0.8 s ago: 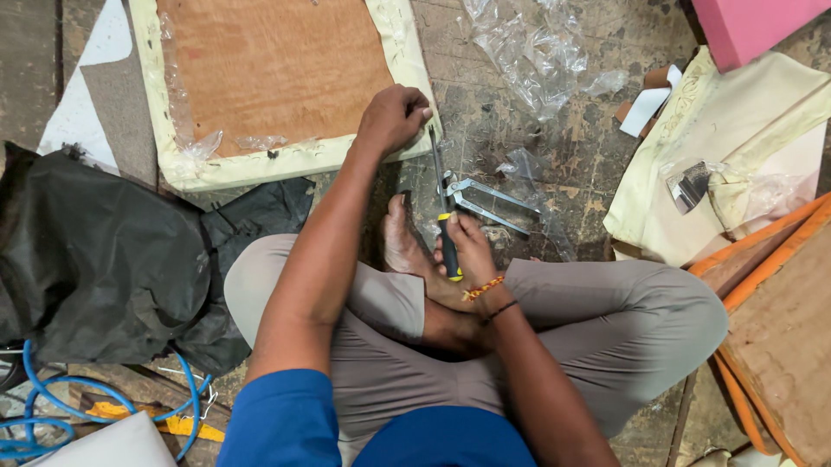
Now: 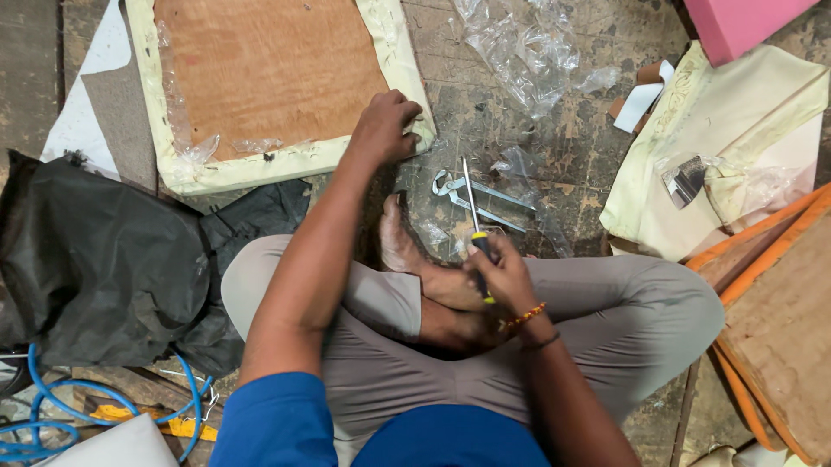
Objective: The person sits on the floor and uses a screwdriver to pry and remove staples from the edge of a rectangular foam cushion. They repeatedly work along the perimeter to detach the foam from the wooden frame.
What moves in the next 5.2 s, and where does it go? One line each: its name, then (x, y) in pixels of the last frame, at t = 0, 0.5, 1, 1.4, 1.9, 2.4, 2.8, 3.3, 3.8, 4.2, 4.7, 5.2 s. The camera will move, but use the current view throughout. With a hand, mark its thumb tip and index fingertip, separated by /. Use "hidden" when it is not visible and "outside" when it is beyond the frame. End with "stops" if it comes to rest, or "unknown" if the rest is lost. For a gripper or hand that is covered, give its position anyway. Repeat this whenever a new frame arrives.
black and yellow screwdriver: (478, 231) (511, 213) (512, 217) (519, 232) (555, 244) (477, 206) (477, 186) (464, 204) stops
wooden seat board with cream foam edge: (273, 71) (269, 69) (272, 59) (274, 56) (274, 56) (273, 49) (276, 60) (273, 67) (276, 87) (274, 95) stops
left hand: (413, 134)/(417, 115) (409, 122)/(407, 117) (394, 140)/(403, 127) (461, 186)/(471, 172) (449, 173)/(453, 165) (395, 146)/(405, 127) (389, 155)/(397, 142) (389, 159)/(378, 166) (411, 162)/(388, 170) (424, 158)/(399, 168) (425, 156)/(396, 156) (428, 151)/(397, 152)
right hand: (476, 245)/(477, 241) (515, 232)/(524, 208) (516, 240)/(523, 212) (526, 255)/(531, 226) (559, 270)/(569, 243) (490, 232)/(489, 199) (486, 203)/(487, 178) (479, 229)/(473, 200) (469, 234)/(461, 205) (476, 230)/(464, 203) (463, 229)/(464, 211) (467, 215)/(465, 201)

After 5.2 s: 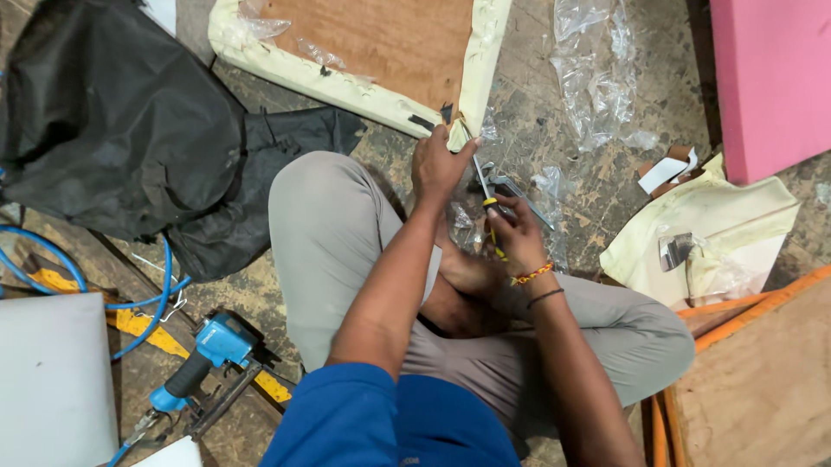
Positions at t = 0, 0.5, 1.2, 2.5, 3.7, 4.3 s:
black and yellow screwdriver: (488, 200) (485, 201) (484, 194) (458, 188) (508, 187) (507, 177)
wooden seat board with cream foam edge: (369, 34) (370, 31) (370, 24) (372, 7) outside outside
left hand: (479, 141)/(447, 133) (452, 126)/(444, 133) (457, 150)/(450, 144) (371, 123)/(397, 107) (423, 122)/(421, 110) (426, 159)/(422, 151)
right hand: (493, 212)/(494, 199) (487, 215)/(492, 201) (485, 213)/(494, 189) (461, 213)/(470, 186) (505, 207)/(520, 184) (503, 196)/(518, 174)

